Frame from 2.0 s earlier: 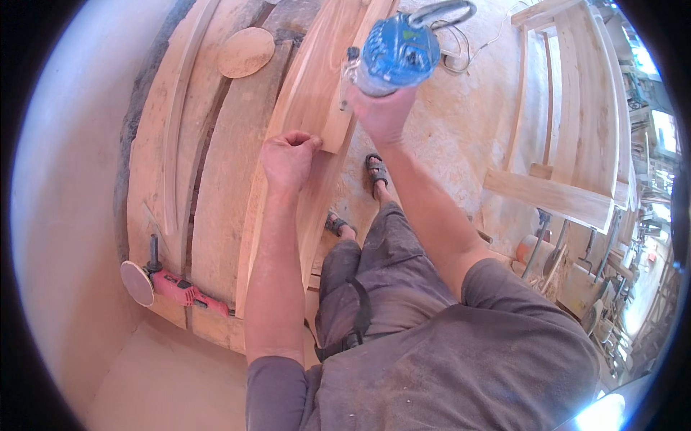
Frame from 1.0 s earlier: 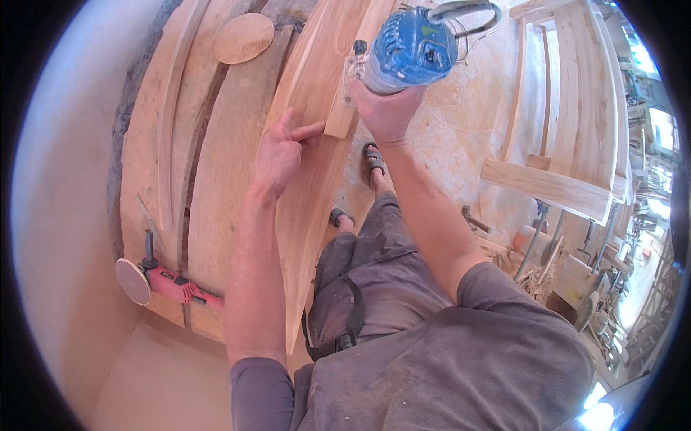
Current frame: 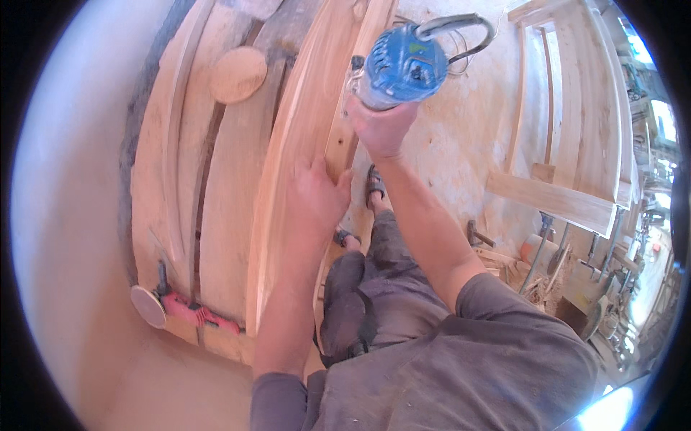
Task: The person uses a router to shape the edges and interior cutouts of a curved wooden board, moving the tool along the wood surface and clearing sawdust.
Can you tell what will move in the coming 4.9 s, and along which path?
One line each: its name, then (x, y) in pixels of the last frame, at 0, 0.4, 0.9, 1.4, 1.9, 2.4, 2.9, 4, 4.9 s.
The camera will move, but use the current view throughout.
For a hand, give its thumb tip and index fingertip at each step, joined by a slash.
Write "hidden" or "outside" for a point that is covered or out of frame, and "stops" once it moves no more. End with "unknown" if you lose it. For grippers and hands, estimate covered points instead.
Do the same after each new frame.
blue trim router: (399, 69) (388, 29) outside outside outside outside outside outside outside
narrow wooden rail with small holes: (348, 102) (342, 97) (346, 69) (370, 30) (378, 11) (376, 10) outside outside outside
left hand: (347, 176)/(317, 160) (335, 187)/(307, 173) (334, 194)/(308, 173) (375, 47)/(356, 35) (379, 43)/(356, 29) (380, 37)/(356, 26) outside (384, 1)/outside outside
right hand: (354, 91)/(387, 75) (358, 45)/(399, 23) (374, 0)/outside outside outside outside outside outside outside

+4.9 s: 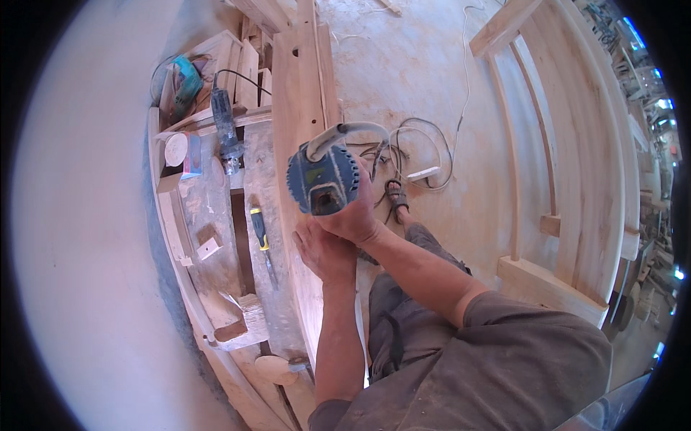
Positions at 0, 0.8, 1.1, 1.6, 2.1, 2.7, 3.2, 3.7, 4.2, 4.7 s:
blue trim router: (323, 179) (306, 137) (309, 93) (317, 52) (319, 35) (374, 17) (367, 124) (345, 126) (338, 39) (331, 22)
narrow wooden rail with small holes: (313, 108) (321, 213) (321, 200) (323, 182) (321, 164) (316, 122) (328, 172) (331, 181) (329, 171) (330, 169)
left hand: (338, 222)/(324, 220) (338, 226)/(315, 228) (338, 226)/(316, 227) (339, 227)/(316, 225) (340, 204)/(315, 202) (329, 137)/(309, 136) (341, 184)/(318, 177) (343, 182)/(324, 179) (342, 180)/(320, 178) (341, 180)/(318, 178)
right hand: (315, 195)/(328, 158) (310, 151)/(335, 106) (308, 121)/(330, 78) (303, 70)/(331, 38) (300, 45)/(330, 14) (340, 43)/(371, 21) (328, 153)/(331, 124) (316, 157)/(323, 119) (315, 68)/(342, 31) (311, 37)/(339, 9)

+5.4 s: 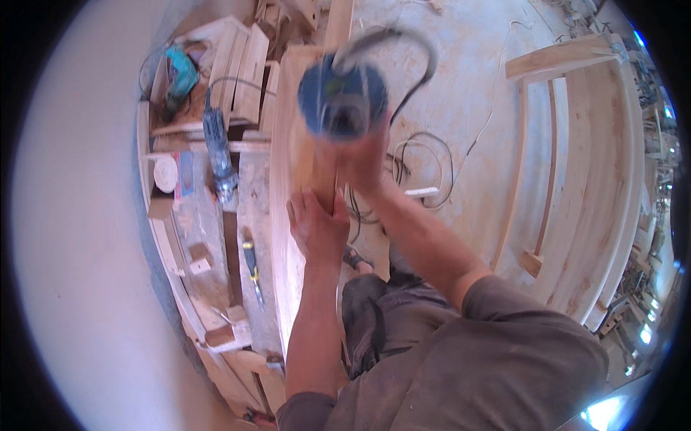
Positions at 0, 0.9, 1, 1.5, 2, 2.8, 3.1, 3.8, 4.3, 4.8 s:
blue trim router: (342, 98) outside outside outside outside outside outside (302, 71) (300, 77) (310, 135)
narrow wooden rail with small holes: (324, 189) (329, 177) (329, 177) (332, 178) (333, 181) (334, 183) (333, 181) (330, 176) (323, 252) (323, 247)
left hand: (337, 194)/(317, 197) (338, 203)/(314, 198) (338, 203)/(314, 198) (339, 204)/(315, 198) (340, 203)/(316, 198) (342, 201)/(316, 194) (339, 202)/(314, 197) (339, 186)/(316, 189) (328, 306)/(306, 316) (321, 305)/(301, 319)
right hand: (319, 134)/(356, 89) outside outside outside outside outside (307, 5)/outside (294, 118)/(304, 67) (292, 133)/(302, 76) (305, 187)/(303, 136)

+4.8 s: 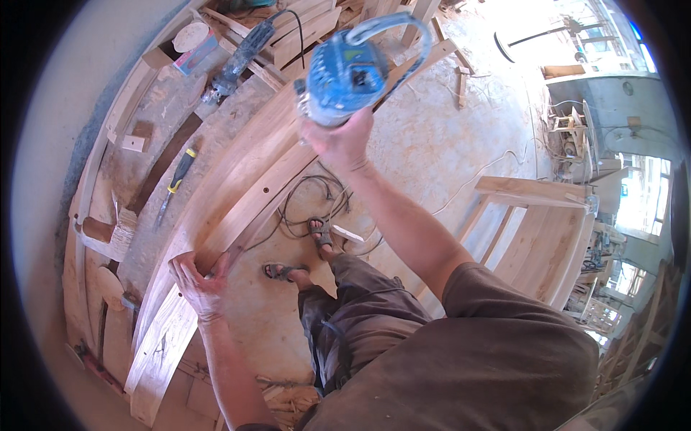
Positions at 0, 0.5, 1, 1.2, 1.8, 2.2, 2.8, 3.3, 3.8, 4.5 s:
blue trim router: (342, 83) (240, 145) (396, 39) (413, 30) (247, 145) (224, 175) (159, 257) (136, 303) (130, 326) (116, 374)
narrow wooden rail with small holes: (262, 195) (238, 216) (262, 192) (257, 194) (228, 228) (214, 246) (182, 291) (176, 292) (170, 303) (143, 363)
left hand: (222, 253)/(194, 254) (222, 251)/(192, 253) (220, 251)/(191, 253) (218, 254)/(189, 256) (226, 247)/(186, 239) (179, 311)/(145, 312) (174, 320)/(137, 323) (145, 374)/(134, 381) (136, 388)/(134, 389) (139, 385)/(137, 383)
right hand: (303, 117)/(335, 81) (241, 178)/(264, 124) (357, 70)/(394, 42) (373, 53)/(415, 32) (230, 194)/(244, 143) (207, 223)/(212, 194) (165, 292)/(158, 255) (146, 328)/(136, 302) (141, 341)/(129, 323) (129, 385)/(120, 378)

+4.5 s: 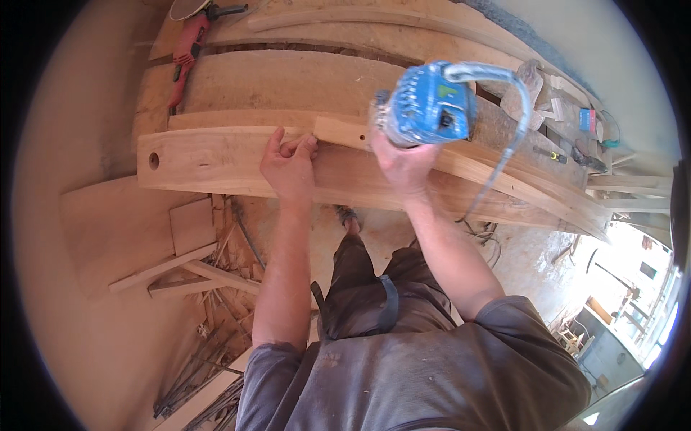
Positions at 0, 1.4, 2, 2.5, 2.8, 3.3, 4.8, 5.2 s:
blue trim router: (425, 107) (559, 284) (512, 344) (491, 357) (482, 368) (465, 369) (441, 382) (452, 378)
narrow wooden rail with small holes: (464, 167) (559, 209) (580, 234) (599, 108) (575, 70) (545, 70) (523, 51) (523, 51)
dusty cut plastic container with sticks: (524, 95) (524, 95) (524, 95) (524, 95) (524, 95) (524, 95) (523, 89) (531, 122)
left hand: (310, 138)/(282, 129) (479, 182)/(486, 156) (468, 203)/(465, 186) (437, 62)/(438, 57) (435, 31)/(434, 29) (426, 37)/(420, 34) (509, 67)/(492, 75) (519, 99)/(511, 97)
right hand: (374, 129)/(395, 110) (545, 269)/(556, 274) (506, 325)/(511, 330) (487, 337)/(491, 342) (479, 349)/(482, 357) (463, 351)/(465, 354) (442, 371)/(442, 371) (452, 364)/(452, 363)

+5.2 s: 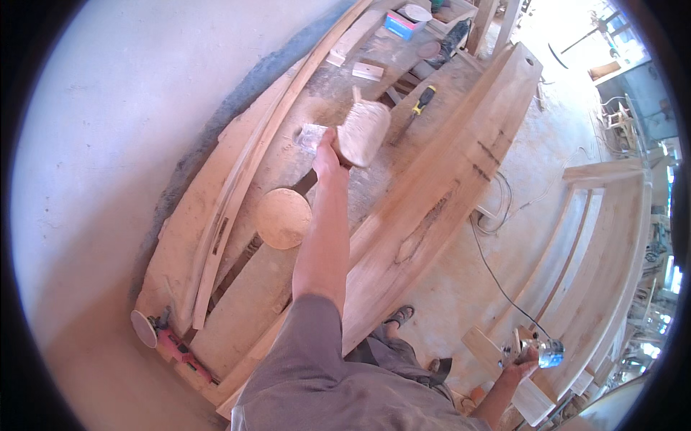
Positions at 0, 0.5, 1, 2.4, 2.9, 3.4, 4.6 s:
blue trim router: (542, 353) (539, 331) (538, 310) (484, 384) (406, 412) (373, 422) outside
wide wooden board with round holes: (419, 226) (419, 226) (419, 226) (313, 324) (334, 320) (311, 354) (283, 402)
dusty cut plastic container with sticks: (358, 134) (220, 204) (156, 250) (164, 254) stops
left hand: (328, 131)/(326, 131) (244, 216)/(212, 188) (177, 247)/(155, 247) (218, 403)/(225, 394) (222, 391)/(231, 380) (233, 392)/(240, 381) (263, 423)/(267, 418)
right hand: (531, 348)/(534, 340) (538, 324)/(538, 314) (543, 304)/(540, 293) (473, 381)/(476, 375) (388, 414)/(400, 407) (343, 423)/(368, 417) outside

